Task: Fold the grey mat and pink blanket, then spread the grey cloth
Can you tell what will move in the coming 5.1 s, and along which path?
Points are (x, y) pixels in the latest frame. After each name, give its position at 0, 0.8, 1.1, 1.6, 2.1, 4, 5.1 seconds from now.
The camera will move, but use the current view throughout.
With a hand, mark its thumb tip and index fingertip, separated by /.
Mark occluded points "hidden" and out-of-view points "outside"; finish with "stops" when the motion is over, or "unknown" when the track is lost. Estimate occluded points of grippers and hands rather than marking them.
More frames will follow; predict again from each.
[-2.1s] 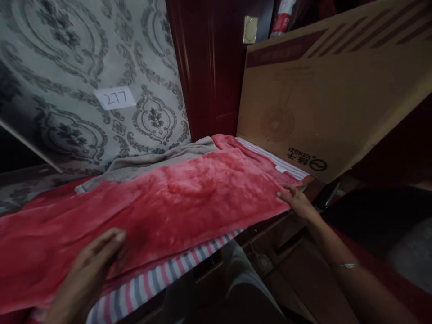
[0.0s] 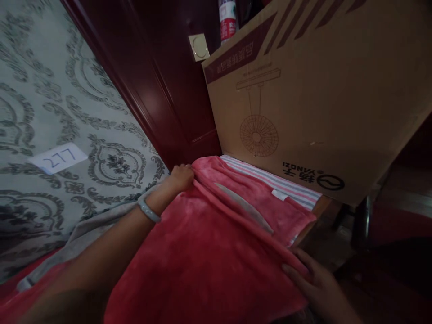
pink fleece blanket: (175, 265) (193, 263) (181, 266) (181, 279) (170, 273) (116, 286) (148, 250)
left hand: (191, 179)/(191, 179) (210, 170)/(211, 163) (198, 177)/(197, 182) (195, 181)/(195, 183) (194, 181)/(194, 181) (256, 259)/(260, 236) (224, 235)/(237, 223)
right hand: (282, 261)/(279, 252) (274, 241)/(272, 236) (274, 240)/(273, 235) (274, 241)/(277, 237) (275, 235)/(282, 233) (258, 219)/(264, 212) (208, 176)/(207, 172)

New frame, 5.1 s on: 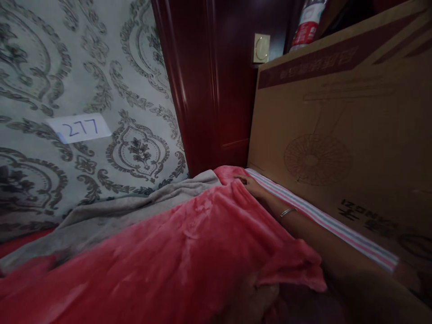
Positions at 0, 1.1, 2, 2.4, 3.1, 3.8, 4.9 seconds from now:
pink fleece blanket: (155, 265) (160, 275) outside outside outside outside outside
left hand: (281, 285)/(289, 266) outside/(330, 312) (279, 322)/(288, 293) outside outside outside (108, 229)/(115, 226)
right hand: (234, 187)/(231, 181) (238, 188)/(238, 187) (282, 239)/(279, 225) (294, 250)/(293, 244) outside (264, 308)/(252, 267) (267, 310)/(255, 270)

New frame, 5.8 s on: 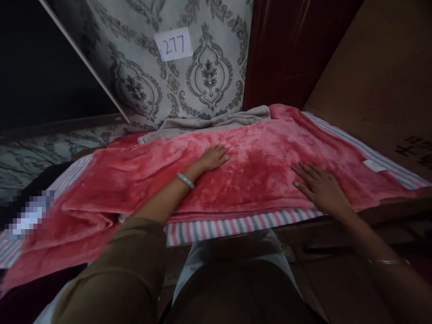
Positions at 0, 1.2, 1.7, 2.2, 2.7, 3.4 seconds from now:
pink fleece blanket: (189, 171) (179, 175) (170, 175) (174, 173) (180, 176) (185, 181)
left hand: (229, 158)/(230, 150) (206, 206)/(206, 201) (210, 211)/(213, 198) (209, 211)/(215, 199) (210, 213)/(215, 200) (210, 216)/(213, 204)
right hand: (294, 182)/(291, 166) (336, 170)/(338, 159) (330, 171)/(328, 163) (318, 167)/(321, 163) (319, 168)/(324, 161) (332, 170)/(328, 159)

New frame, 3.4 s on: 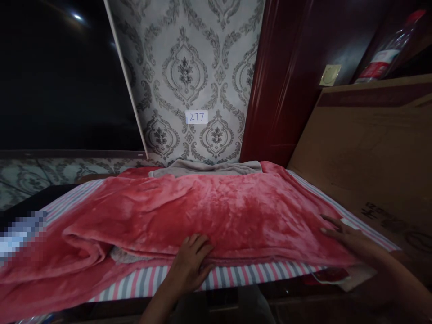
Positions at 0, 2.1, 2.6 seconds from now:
pink fleece blanket: (189, 218) (171, 209) (170, 210)
left hand: (210, 261)/(214, 247) (201, 197)/(196, 185) (196, 198)/(197, 189)
right hand: (319, 225)/(316, 215) (210, 237)/(202, 224) (259, 224)/(254, 216)

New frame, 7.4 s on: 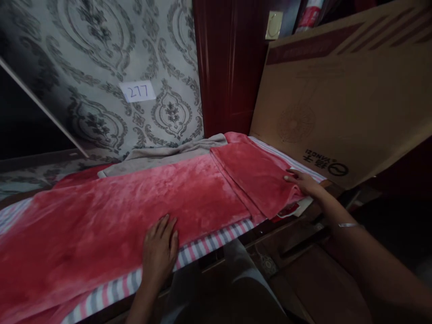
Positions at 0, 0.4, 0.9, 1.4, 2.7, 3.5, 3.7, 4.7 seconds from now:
pink fleece blanket: (152, 207) (151, 205) (151, 205) (151, 205) (164, 201) (160, 209) (162, 213) (147, 218)
left hand: (174, 232)/(176, 218) (172, 234)/(175, 220) (173, 235)/(175, 221) (172, 235)/(177, 223) (141, 173)/(145, 175) (169, 189)/(170, 178) (169, 188)/(170, 178) (97, 283)/(106, 289)
right hand: (283, 174)/(282, 171) (247, 199)/(241, 187) (246, 190)/(239, 189) (229, 194)/(226, 182) (230, 193)/(225, 182) (231, 194)/(228, 181) (231, 193)/(228, 181) (160, 263)/(147, 255)

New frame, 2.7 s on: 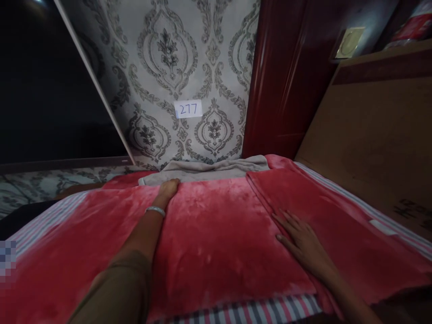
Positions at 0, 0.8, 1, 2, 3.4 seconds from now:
pink fleece blanket: (206, 234) (205, 248) (206, 254) (199, 272) (175, 307)
left hand: (176, 185)/(179, 187) (203, 209)/(204, 196) (203, 209)/(204, 196) outside outside
right hand: (277, 233)/(270, 215) (281, 236)/(274, 216) (280, 234)/(274, 216) (194, 323)/(179, 304) (176, 277)/(169, 277)

